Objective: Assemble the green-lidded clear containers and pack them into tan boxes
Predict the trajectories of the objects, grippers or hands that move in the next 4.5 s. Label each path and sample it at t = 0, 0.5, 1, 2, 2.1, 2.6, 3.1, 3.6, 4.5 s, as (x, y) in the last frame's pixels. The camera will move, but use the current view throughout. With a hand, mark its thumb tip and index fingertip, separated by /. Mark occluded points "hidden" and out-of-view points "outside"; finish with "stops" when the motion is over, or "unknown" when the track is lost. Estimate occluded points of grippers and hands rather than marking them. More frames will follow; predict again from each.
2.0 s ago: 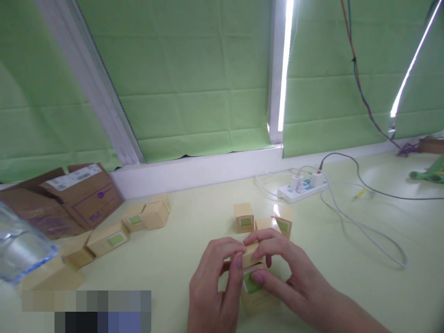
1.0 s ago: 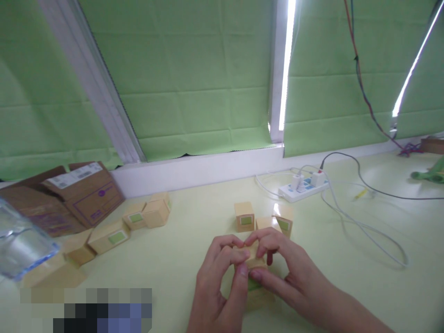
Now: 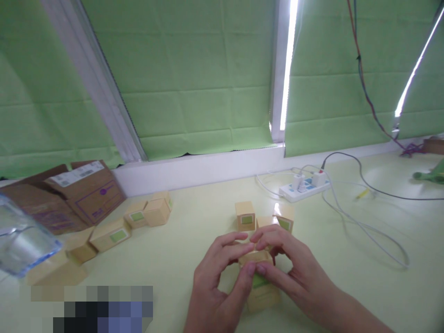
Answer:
tan box with green label: (257, 270) (257, 263) (255, 258) (250, 259) (251, 259) (244, 257) (227, 253) (252, 250) (268, 266)
left hand: (248, 264)/(257, 251) (251, 266)/(253, 241) (249, 262)/(244, 251) (239, 257)/(244, 252) (240, 256)/(244, 254) (247, 256)/(248, 248) (235, 253)/(230, 236) (232, 241)/(230, 239) (253, 269)/(251, 248)
right hand: (257, 264)/(254, 252) (268, 247)/(263, 249) (269, 246)/(264, 245) (258, 276)/(254, 256) (257, 274)/(253, 257) (255, 267)/(246, 249) (257, 263)/(248, 261) (256, 249)/(249, 234) (264, 255)/(255, 249)

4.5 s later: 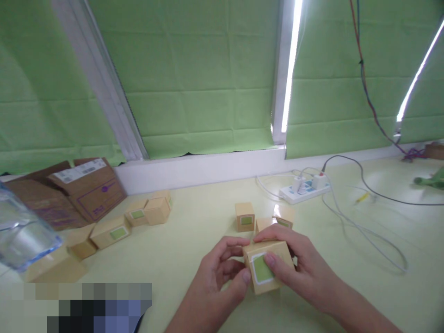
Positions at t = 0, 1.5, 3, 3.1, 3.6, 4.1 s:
tan box with green label: (267, 266) (260, 257) (248, 259) (252, 258) (246, 247) (240, 237)
green lid with yellow loop: hidden hidden (211, 251) (214, 251) (240, 250) (234, 245)
clear plastic container: hidden hidden (222, 261) (227, 260) (256, 248) (282, 234)
left hand: (253, 269)/(251, 248) (235, 254)/(248, 241) (190, 239)/(202, 241) (195, 240)/(205, 243) (231, 241)/(230, 238) (237, 243)/(233, 229)
right hand: (263, 255)/(255, 249) (264, 254)/(256, 237) (255, 263)/(250, 232) (253, 270)/(244, 237) (249, 270)/(251, 234) (283, 238)/(274, 216)

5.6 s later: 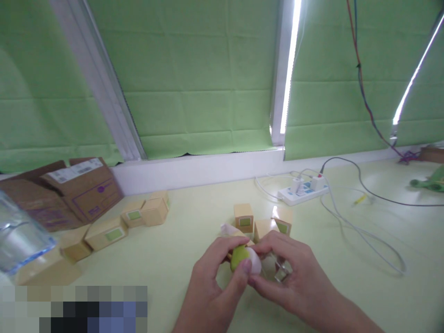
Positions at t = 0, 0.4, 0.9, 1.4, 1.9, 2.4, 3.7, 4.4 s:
green lid with yellow loop: (239, 258) (237, 259) (242, 253) (242, 252) (232, 247) (209, 237) (255, 258) (258, 260)
clear plastic container: (277, 267) (277, 268) (274, 264) (280, 269) (292, 256) (260, 297) hidden hidden
white rounded insert: (253, 263) (251, 263) (252, 259) (253, 261) (266, 249) (239, 302) stops
left hand: (246, 262)/(250, 246) (240, 262)/(248, 247) (241, 259)/(252, 237) (238, 258)/(249, 239) (235, 243)/(226, 225) (210, 229)/(207, 223) (265, 286)/(248, 252) (268, 292)/(242, 254)
right hand: (251, 275)/(253, 262) (254, 274)/(253, 260) (248, 277)/(245, 245) (250, 273)/(246, 250) (261, 266)/(258, 244) (247, 322)/(242, 295) (257, 268)/(269, 283) (258, 271)/(260, 275)

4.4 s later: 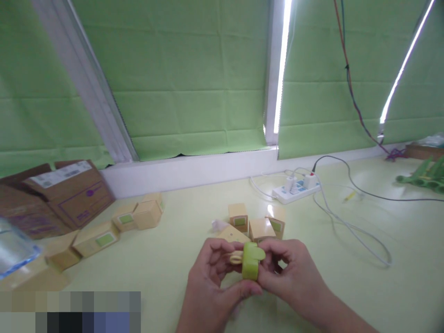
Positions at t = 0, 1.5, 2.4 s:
left hand: (261, 293)/(236, 255) (240, 267)/(250, 267) (244, 268)/(250, 262)
right hand: (253, 272)/(254, 276) (242, 272)/(247, 276) (244, 268)/(259, 272)

